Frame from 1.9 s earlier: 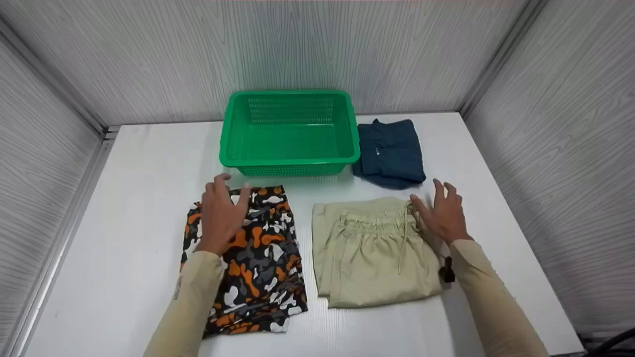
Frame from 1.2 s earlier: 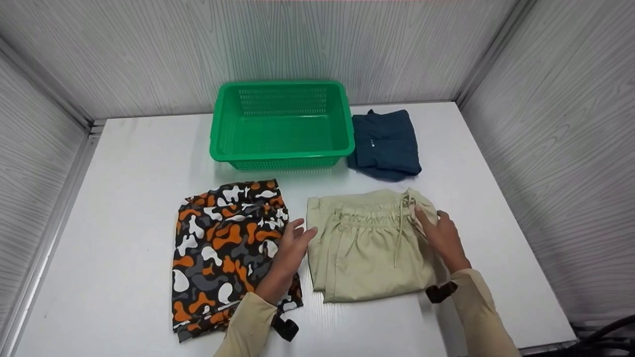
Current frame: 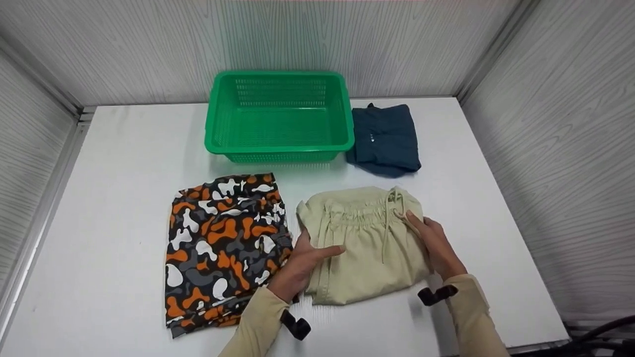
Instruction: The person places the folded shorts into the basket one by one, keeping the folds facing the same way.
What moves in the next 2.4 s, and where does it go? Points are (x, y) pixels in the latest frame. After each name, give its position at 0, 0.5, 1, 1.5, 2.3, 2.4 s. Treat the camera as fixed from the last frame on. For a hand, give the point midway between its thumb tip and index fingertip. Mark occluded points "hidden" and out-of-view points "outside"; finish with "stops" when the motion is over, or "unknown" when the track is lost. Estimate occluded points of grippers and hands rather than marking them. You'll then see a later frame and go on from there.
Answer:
beige shorts: (365, 245) (358, 244) (350, 241) (345, 224) (321, 159) hidden
left hand: (326, 225) (315, 229) (303, 225) (294, 208) (265, 141) unknown
right hand: (404, 209) (387, 211) (384, 212) (383, 195) (361, 131) unknown

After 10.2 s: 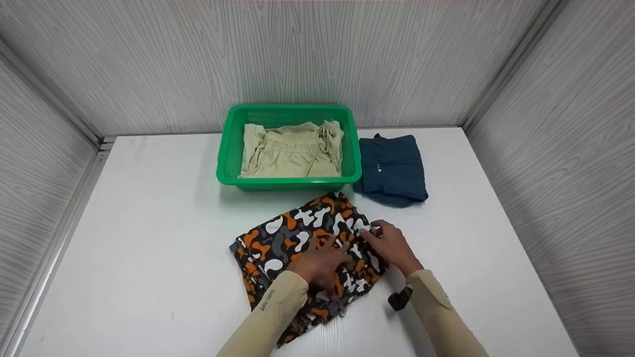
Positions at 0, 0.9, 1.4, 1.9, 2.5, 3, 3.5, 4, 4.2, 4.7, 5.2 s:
orange camouflage shorts: (310, 261) (315, 257) (315, 258) (315, 260) (315, 260) (317, 260) (319, 264) (323, 271) (325, 275) (328, 281) (327, 285)
left hand: (340, 279) (345, 280) (344, 280) (345, 274) (343, 248) (342, 257) (341, 269) (343, 279) (345, 287) (346, 292) (344, 294)
right hand: (361, 222) (363, 238) (363, 232) (356, 236) (357, 238) (369, 227) (370, 224) (367, 227) (364, 229) (359, 228) (358, 226)

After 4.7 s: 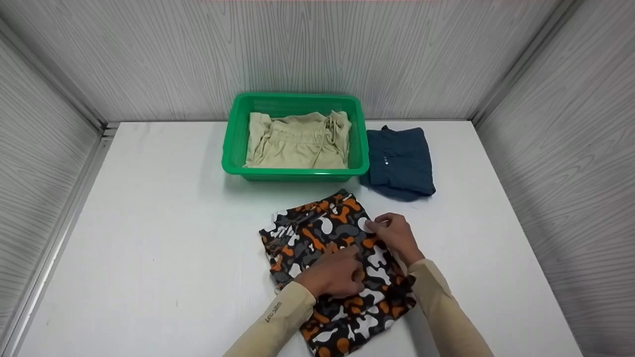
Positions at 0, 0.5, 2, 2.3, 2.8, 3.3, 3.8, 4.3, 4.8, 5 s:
orange camouflage shorts: (335, 269) (335, 273) (320, 257) (320, 255) (324, 251) (327, 250) (328, 252) (330, 252) stops
left hand: (353, 280) (351, 282) (345, 255) (352, 262) (364, 276) (354, 277) (277, 227) (279, 234) (292, 236) (289, 233)
right hand: (366, 218) (365, 216) (377, 255) (378, 271) (370, 234) (362, 230) stops

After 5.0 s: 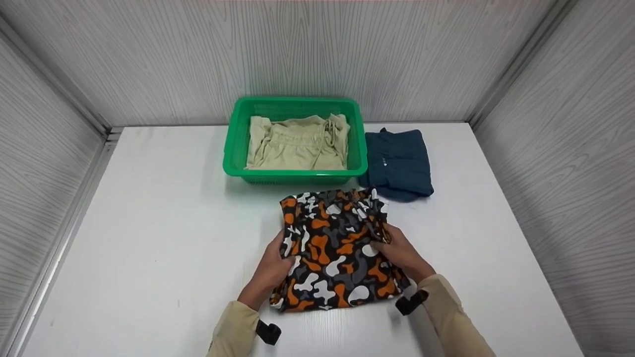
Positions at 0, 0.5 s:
orange camouflage shorts: (334, 251) (336, 227)
left hand: (290, 234) (282, 210)
right hand: (364, 229) (372, 208)

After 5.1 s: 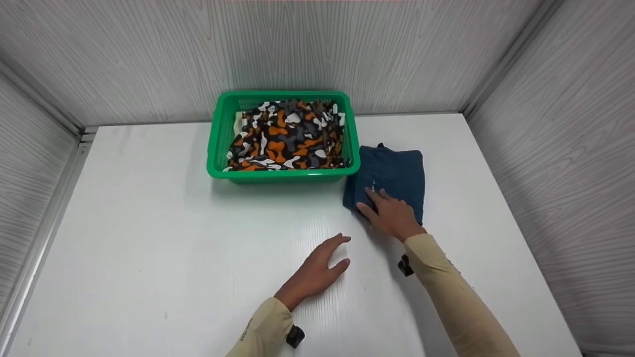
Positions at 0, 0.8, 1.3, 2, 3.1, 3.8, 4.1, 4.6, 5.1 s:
dark blue shorts: (387, 185) (362, 241) (345, 258) (338, 256) (336, 255) (336, 257) (336, 256) (329, 231) (308, 164)
left hand: (346, 244) (333, 252) (320, 249) (308, 249) (309, 249) (290, 236) (299, 235) (286, 211) (261, 147)
right hand: (358, 192) (329, 224) (320, 239) (365, 210) (348, 228) (348, 229) (349, 227) (345, 201) (327, 140)

